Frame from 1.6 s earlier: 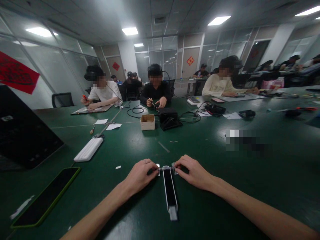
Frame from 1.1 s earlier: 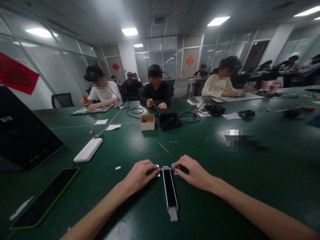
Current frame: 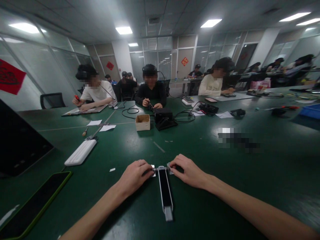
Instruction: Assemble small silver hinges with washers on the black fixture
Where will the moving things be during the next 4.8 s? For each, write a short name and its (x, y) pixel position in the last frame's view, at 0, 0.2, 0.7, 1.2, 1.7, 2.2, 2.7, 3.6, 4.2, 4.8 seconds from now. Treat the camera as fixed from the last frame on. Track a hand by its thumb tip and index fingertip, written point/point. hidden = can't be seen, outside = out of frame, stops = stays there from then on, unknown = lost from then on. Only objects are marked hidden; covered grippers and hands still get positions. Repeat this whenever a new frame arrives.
small silver hinge: (153, 171) (153, 170) (153, 171) (153, 172) (153, 171) (153, 172) (153, 171) (151, 172) (150, 173) (148, 177)

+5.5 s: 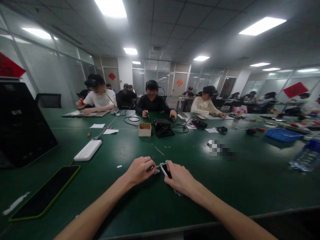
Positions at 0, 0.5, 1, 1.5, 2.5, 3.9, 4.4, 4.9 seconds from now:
black fixture with silver frame: (169, 175) (194, 141) (193, 136) (196, 136) (196, 136) (198, 138) stops
small silver hinge: (157, 171) (185, 138) (188, 135) (192, 135) stops
right hand: (167, 176)/(168, 170) (191, 141)/(195, 139) (192, 138)/(189, 135) (194, 137)/(193, 134) (194, 138)/(192, 135) (194, 133)/(198, 131) (195, 133)/(203, 134) (195, 133)/(202, 134)

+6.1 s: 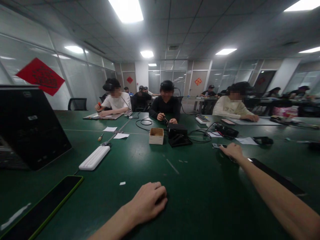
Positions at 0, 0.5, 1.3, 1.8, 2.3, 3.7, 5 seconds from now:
black fixture with silver frame: (226, 151) (227, 151) (226, 152) (226, 153) (234, 152) (180, 205) (179, 213)
small silver hinge: (215, 145) (214, 147) (209, 146) stops
right hand: (221, 146)/(233, 145) (223, 150)/(227, 151) (221, 150)/(226, 150) (222, 146)/(224, 145) (227, 144)/(229, 144) (183, 213)/(186, 207) (228, 139)/(236, 144)

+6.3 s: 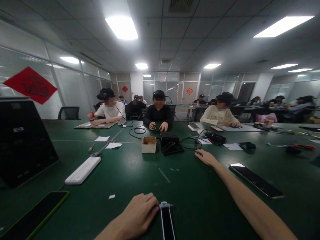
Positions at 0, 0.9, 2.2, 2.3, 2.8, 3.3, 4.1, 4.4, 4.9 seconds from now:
black fixture with silver frame: (167, 225) (167, 225) (167, 225) (167, 225) (167, 225) outside (169, 232) stops
small silver hinge: (198, 155) (187, 184) stops
small metal washer: hidden hidden (205, 189) (204, 189) (174, 204) (173, 205) hidden hidden hidden
right hand: (196, 153)/(196, 150) (192, 189)/(189, 167) (204, 189)/(205, 190) (203, 188)/(205, 190) (175, 206)/(175, 207) (172, 212)/(171, 207) (266, 167)/(264, 166) (269, 182)/(262, 174) (268, 177)/(263, 174)

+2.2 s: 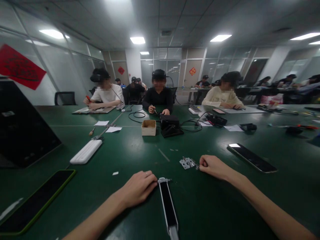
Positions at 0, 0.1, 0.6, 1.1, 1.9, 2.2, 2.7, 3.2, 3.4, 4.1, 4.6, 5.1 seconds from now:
small metal washer: (201, 165) (200, 166) (172, 179) (170, 180) hidden hidden hidden hidden hidden hidden hidden hidden
right hand: (200, 166)/(201, 167) (199, 165)/(201, 167) (173, 181)/(172, 181) (170, 185)/(169, 181) (262, 145)/(259, 144) (262, 158)/(256, 152) (261, 154)/(257, 151) (271, 150)/(266, 149) (271, 150)/(266, 148) (271, 150)/(267, 146) (261, 157)/(258, 154) (262, 155)/(258, 153)

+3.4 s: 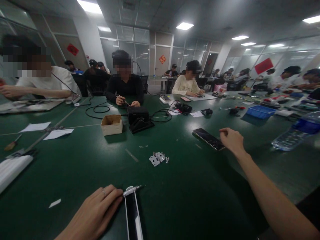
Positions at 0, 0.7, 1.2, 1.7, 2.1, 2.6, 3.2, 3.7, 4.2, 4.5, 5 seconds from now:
left hand: (119, 199)/(125, 196) (121, 198)/(124, 197) (120, 199)/(124, 196) (120, 199)/(124, 197) (119, 199)/(124, 197) (118, 198)/(125, 197) (118, 201)/(123, 200) (117, 202)/(123, 200) (117, 202)/(122, 201) (118, 201)/(123, 200) (116, 201)/(118, 187)
right hand: (223, 133)/(219, 131) (223, 133)/(220, 130) (217, 140)/(214, 137) (217, 138)/(214, 137) (216, 138)/(215, 138) (206, 135)/(205, 132) (162, 152)/(156, 152) (166, 159)/(161, 156) (169, 155)/(168, 156) (168, 152)/(168, 153) (134, 175)/(135, 177)

